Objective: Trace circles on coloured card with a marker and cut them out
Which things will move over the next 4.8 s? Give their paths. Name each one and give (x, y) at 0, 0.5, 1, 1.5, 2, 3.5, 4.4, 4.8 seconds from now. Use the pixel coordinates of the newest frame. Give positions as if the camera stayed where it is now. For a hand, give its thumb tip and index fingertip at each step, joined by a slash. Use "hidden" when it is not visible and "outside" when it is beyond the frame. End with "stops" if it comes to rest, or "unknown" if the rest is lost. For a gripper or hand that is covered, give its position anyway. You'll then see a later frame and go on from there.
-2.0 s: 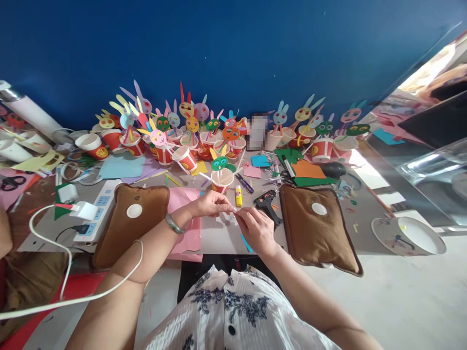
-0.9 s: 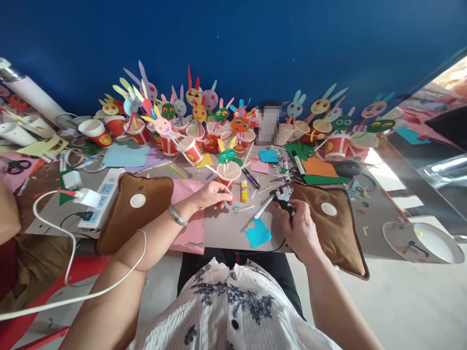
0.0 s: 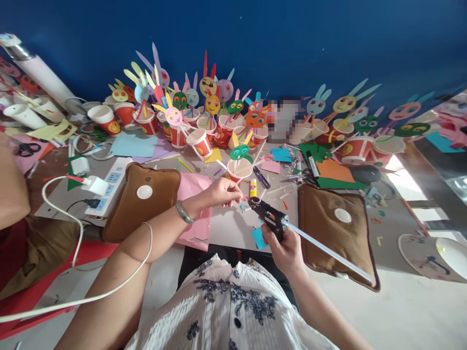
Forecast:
black hot glue gun: (270, 216) (267, 215) (267, 215) (266, 216) (267, 216) (263, 216) (279, 192) (277, 192)
left hand: (241, 196)/(240, 201) (244, 195)/(241, 200) (249, 195)/(241, 200) (247, 196)/(240, 200) (243, 194)/(241, 200) (243, 194)/(240, 199) (241, 188)/(238, 191) (247, 192)/(240, 196)
right hand: (262, 225)/(266, 237) (260, 223)/(257, 228) (260, 224)/(261, 236) (260, 225)/(260, 236) (260, 224)/(262, 236) (258, 226)/(263, 235) (284, 207)/(286, 195) (270, 199)/(267, 196)

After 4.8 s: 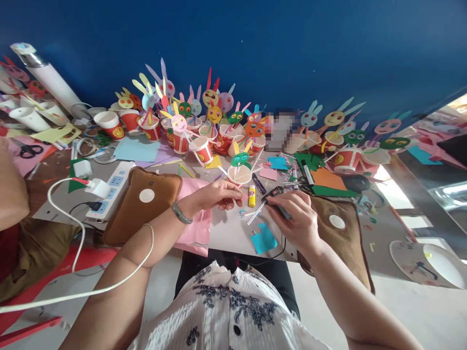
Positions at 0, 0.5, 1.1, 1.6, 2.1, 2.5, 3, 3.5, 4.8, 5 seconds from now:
small white bead: hidden hidden hidden (240, 189) (242, 190) (240, 193) (241, 185) (223, 168) stops
left hand: (247, 197)/(241, 201) (242, 196)/(237, 202) (244, 193)/(236, 202) (243, 187)/(237, 199) (243, 193)/(238, 195) (242, 196)/(235, 197) (235, 188)/(217, 188) (227, 177)/(222, 167) (223, 170)/(222, 170) (223, 168)/(222, 170)
right hand: (269, 205)/(266, 201) (250, 202)/(246, 205) (250, 195)/(249, 197) (247, 192)/(250, 197) (243, 191)/(247, 197) (242, 195)/(244, 196) (243, 186)/(246, 190) (223, 169)/(227, 174) (223, 169)/(224, 172) (225, 170)/(224, 172)

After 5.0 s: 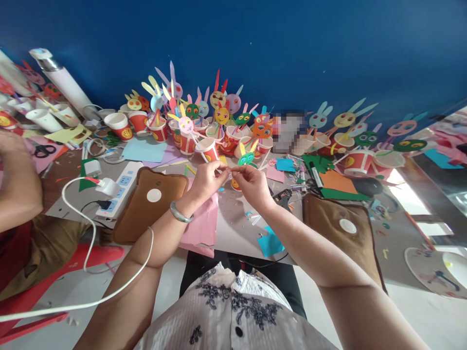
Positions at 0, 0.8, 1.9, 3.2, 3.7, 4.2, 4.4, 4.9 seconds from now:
paper cup with green bunny face and yellow ears: (244, 173) (248, 178) (249, 181) stops
right hand: (232, 172)/(231, 173) (248, 190)/(259, 168) (242, 188)/(256, 167) (243, 192)/(252, 171) stops

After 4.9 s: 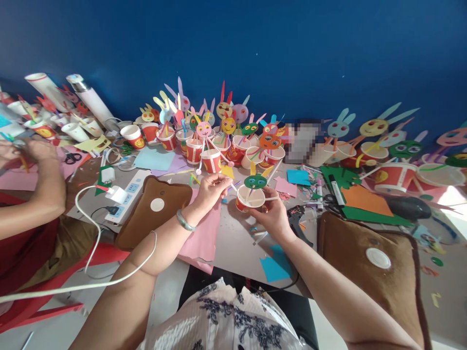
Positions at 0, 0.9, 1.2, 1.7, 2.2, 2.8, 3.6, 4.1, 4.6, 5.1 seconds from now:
paper cup with green bunny face and yellow ears: (251, 196) (252, 196) (252, 196) (252, 195) (252, 195) (252, 195) (260, 189) stops
paper cup with pink bunny face and yellow ears: (212, 160) (212, 160) (212, 160) (212, 160) (212, 160) (212, 160) (211, 164) (204, 157) (197, 153) (187, 148)
small white bead: (230, 181) (229, 179) (231, 178) (230, 177) (230, 178) (229, 177) (240, 170) stops
left hand: (235, 178)/(229, 186) (241, 184)/(232, 183) (238, 180)/(230, 179) (236, 178)/(227, 184) (237, 179)/(230, 182) (229, 174)/(226, 175) (211, 167)/(217, 162) (205, 163)/(213, 161) (199, 161)/(206, 157) (189, 156)/(195, 152)
right hand: (245, 207)/(256, 185) (246, 206)/(258, 185) (246, 205)/(258, 184) (245, 205)/(257, 185) (245, 206)/(257, 185) (246, 205)/(257, 185) (251, 200)/(266, 180) unknown

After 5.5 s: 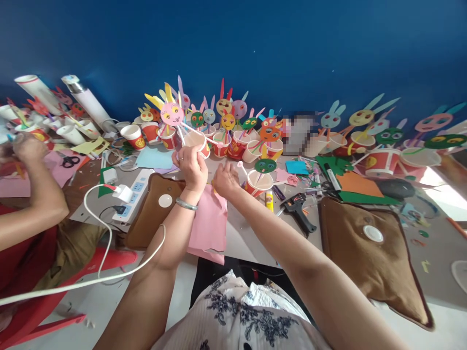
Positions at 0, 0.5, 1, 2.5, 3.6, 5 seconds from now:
paper cup with green bunny face and yellow ears: (260, 182) (260, 182) (260, 182) (247, 158) (236, 153) (238, 154)
paper cup with pink bunny face and yellow ears: (196, 145) (193, 143) (206, 151) (207, 155) stops
small yellow card piece: (222, 177) (218, 186) (214, 186) (223, 185) stops
left hand: (197, 152)/(202, 148) (195, 151)/(199, 146) (207, 160)/(214, 156) (211, 160)/(217, 159) (210, 159)/(216, 157) (220, 168)/(226, 167)
right hand: (217, 178)/(221, 169) (221, 168)/(225, 162) (212, 180)/(216, 173) (250, 169)/(253, 170) (239, 161)/(240, 162) (244, 184)/(242, 182)

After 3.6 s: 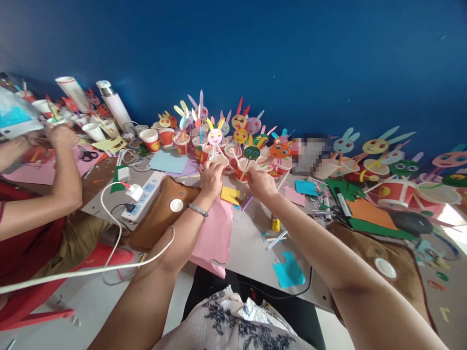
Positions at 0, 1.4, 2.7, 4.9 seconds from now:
small yellow card piece: (231, 195) (231, 195) (241, 197) (245, 194)
left hand: (220, 169)/(227, 168) (229, 179)/(235, 179) (242, 199)/(247, 202) (246, 197)/(247, 200)
right hand: (248, 174)/(249, 175) (251, 197)/(250, 195) (273, 207)/(271, 207) (314, 198)/(317, 204)

